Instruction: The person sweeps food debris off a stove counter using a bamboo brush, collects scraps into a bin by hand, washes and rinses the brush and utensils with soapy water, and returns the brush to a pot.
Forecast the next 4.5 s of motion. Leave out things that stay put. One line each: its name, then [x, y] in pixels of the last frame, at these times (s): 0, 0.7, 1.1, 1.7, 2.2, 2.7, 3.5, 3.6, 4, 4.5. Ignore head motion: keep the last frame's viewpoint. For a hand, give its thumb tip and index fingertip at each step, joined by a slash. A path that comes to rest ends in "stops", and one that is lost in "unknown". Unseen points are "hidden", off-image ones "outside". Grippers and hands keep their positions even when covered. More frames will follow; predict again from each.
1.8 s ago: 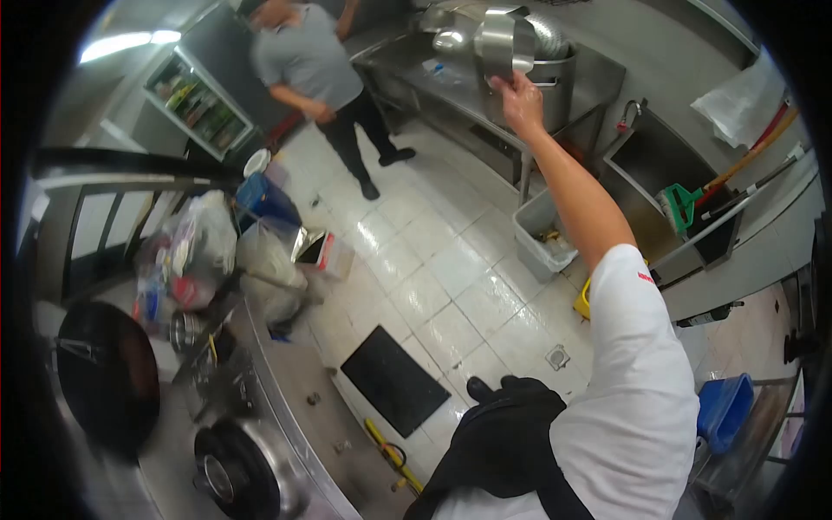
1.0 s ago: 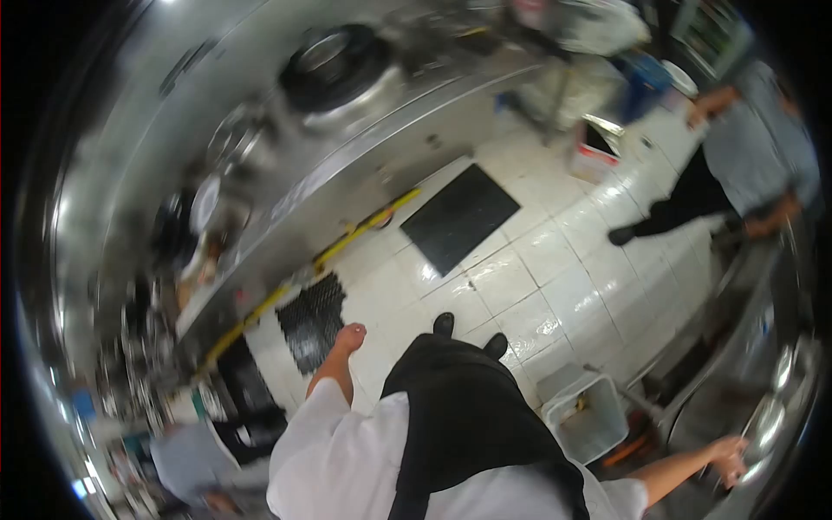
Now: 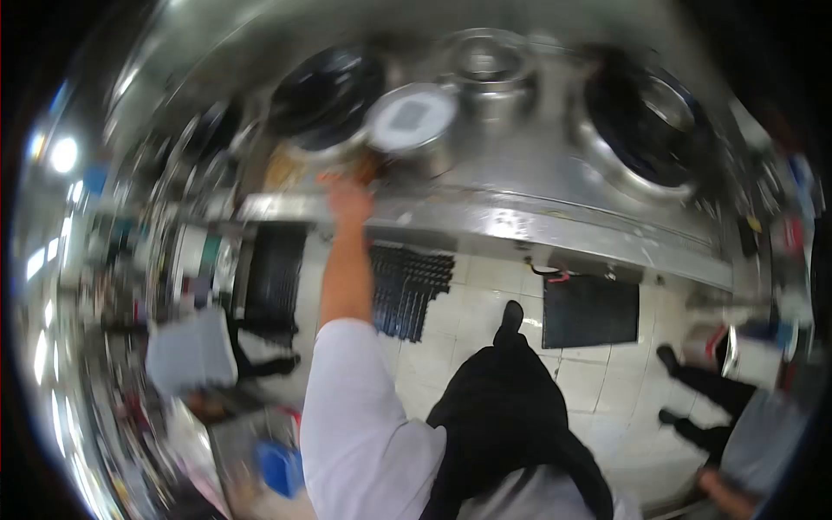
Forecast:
bamboo wok brush: [363, 169] [498, 96] [721, 205] [719, 215] [651, 198] [583, 211] [456, 161] [526, 145] [439, 173] [490, 167]
left hand: [366, 190]/[352, 178] [530, 150]/[513, 116] [709, 221]/[715, 200] [721, 223]/[721, 215] [681, 183]/[689, 191] [589, 193]/[610, 199] [453, 132]/[473, 141] [506, 120]/[524, 125] [424, 164]/[455, 160] [467, 181]/[478, 165]
right hand: [571, 446]/[574, 440] [571, 380]/[566, 382] [612, 365]/[610, 365] [664, 348]/[659, 348] [642, 369]/[636, 370] [647, 359]/[640, 360] [584, 382]/[578, 383] [582, 372]/[579, 372] [605, 345]/[602, 344] [596, 203]/[589, 213]

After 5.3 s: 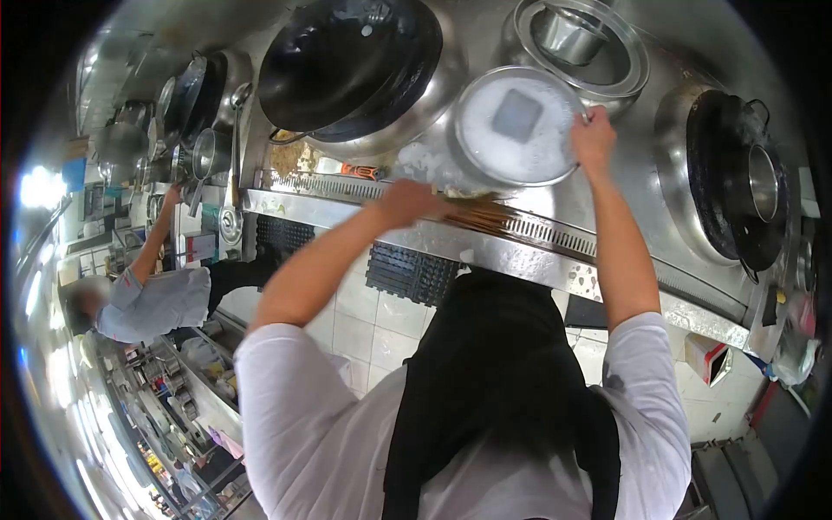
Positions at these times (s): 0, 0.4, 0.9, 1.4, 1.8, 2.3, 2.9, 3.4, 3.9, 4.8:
bamboo wok brush: [471, 213] [447, 189] [450, 164] [376, 169] [413, 137] [434, 200] [454, 186] [317, 173] [303, 181] [249, 107]
steel pot of soapy water: [520, 127] [556, 131] stops
orange-handled scraper: [351, 169] [351, 169] [333, 170] [310, 181] [448, 137] [635, 244] [598, 222] [482, 189] [481, 149] [477, 156]
left hand: [422, 210]/[454, 211] [401, 188]/[437, 185] [425, 225]/[427, 203] [337, 203]/[345, 186] [384, 177]/[397, 143] [381, 213]/[415, 206] [396, 198]/[436, 185] [267, 187]/[303, 172] [266, 205]/[288, 183] [235, 129]/[242, 110]
right hand: [578, 117]/[588, 114] [621, 131]/[637, 123] [343, 184]/[344, 175] [303, 183]/[305, 174] [427, 163]/[441, 136] [623, 254]/[635, 246] [588, 244]/[601, 228] [487, 212]/[493, 192] [477, 168]/[485, 149] [501, 112]/[521, 122]

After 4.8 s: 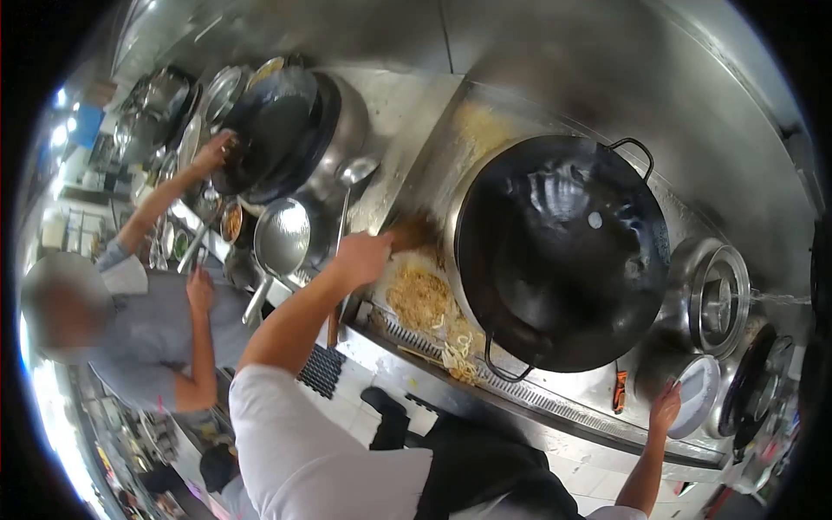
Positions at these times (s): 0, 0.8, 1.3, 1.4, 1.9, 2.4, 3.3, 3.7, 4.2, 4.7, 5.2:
bamboo wok brush: [407, 235] [424, 202] [501, 118] [473, 141] [473, 112] [394, 282] [419, 295] [413, 252] [419, 293] [390, 345] [405, 350]
left hand: [376, 262]/[390, 231] [383, 222]/[406, 200] [477, 126]/[488, 115] [444, 164]/[456, 148] [452, 127]/[455, 104] [387, 322]/[378, 296] [389, 345]/[403, 314] [393, 288]/[396, 253] [401, 334]/[402, 302] [386, 366]/[377, 351] [399, 362]/[387, 358]

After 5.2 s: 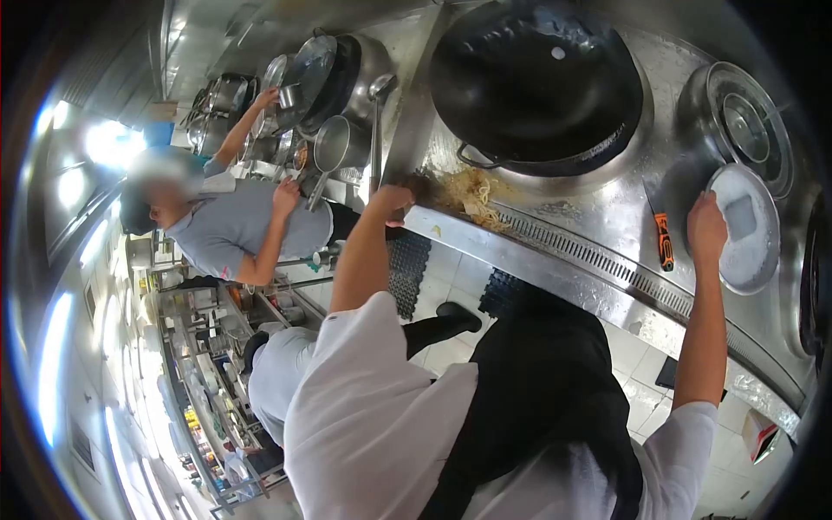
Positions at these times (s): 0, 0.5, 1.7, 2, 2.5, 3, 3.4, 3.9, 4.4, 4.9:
bamboo wok brush: [419, 190] [425, 149] [415, 145] [431, 160] [497, 215] [503, 233] [470, 213] [458, 203] [394, 195] [366, 206]
wooden chopstick: [455, 215] [455, 215] [455, 215] [478, 214] [619, 257] [653, 271] [664, 284] [654, 272] [646, 264] [614, 249]
left hand: [413, 200]/[406, 200] [415, 169]/[412, 174] [411, 173]/[406, 159] [420, 194]/[425, 172] [459, 229]/[484, 210] [449, 229]/[482, 221] [427, 215]/[458, 202] [428, 217]/[449, 194] [375, 204]/[379, 194] [388, 222]/[387, 218]
right hand: [703, 195]/[707, 202] [701, 194]/[706, 203] [484, 221]/[492, 220] [495, 214]/[502, 216] [646, 289]/[648, 293] [670, 311]/[671, 309] [671, 315]/[674, 314] [658, 300]/[664, 300] [647, 289]/[652, 288] [636, 287]/[640, 287]

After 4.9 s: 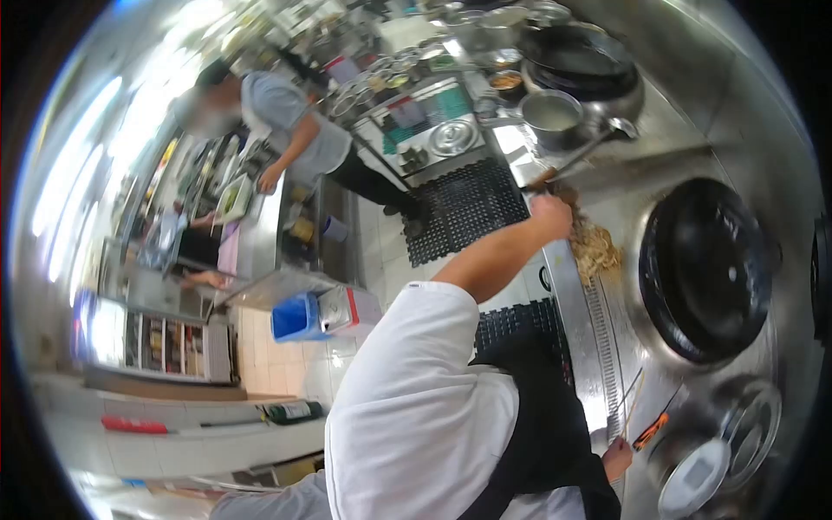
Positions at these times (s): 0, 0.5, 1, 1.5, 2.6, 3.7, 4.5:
bamboo wok brush: [564, 199] [581, 286] [639, 400] [686, 407] stops
wooden chopstick: [633, 404] [635, 402] [612, 479] outside [353, 398] hidden hidden
left hand: [556, 223]/[555, 218] [545, 322]/[564, 296] [612, 422]/[636, 406] [556, 490]/[564, 491] [485, 464]/[488, 462] [464, 491]/[468, 492] [666, 508]/[676, 492]
right hand: [622, 439]/[621, 441] [625, 432]/[622, 437] [586, 493]/[586, 490] [465, 505]/[467, 501] [366, 394]/[373, 395] [401, 442]/[400, 439] [439, 509]/[436, 505]

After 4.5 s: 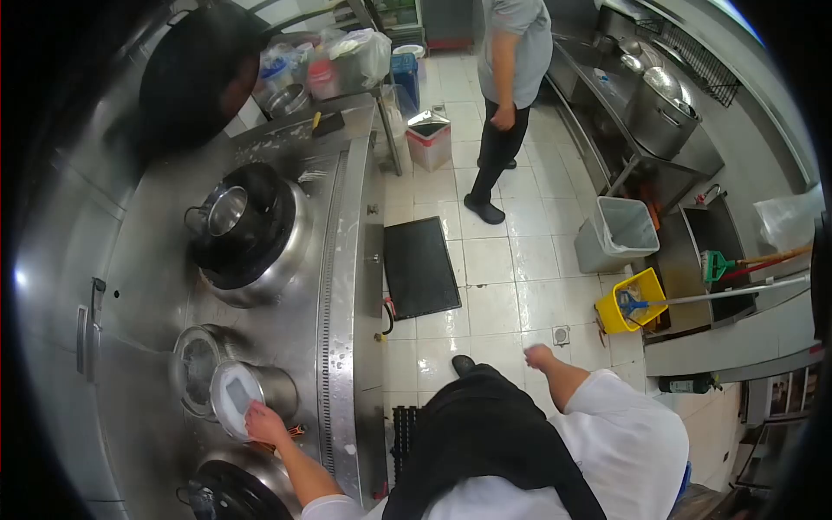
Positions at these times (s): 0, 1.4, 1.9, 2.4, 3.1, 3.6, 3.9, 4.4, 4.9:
left hand: [252, 401]/[249, 406] [549, 498]/[549, 494] [531, 439]/[531, 437] [500, 483]/[501, 484] [498, 506]/[502, 503] outside [546, 390]/[547, 383] [555, 438]/[552, 434] [502, 467]/[504, 464]
right hand: [524, 357]/[529, 360] [253, 395]/[259, 392] [259, 393]/[257, 387] [246, 413]/[248, 407] [241, 416]/[246, 407] [256, 449]/[245, 444] outside [503, 518]/outside [453, 494]/[453, 495]

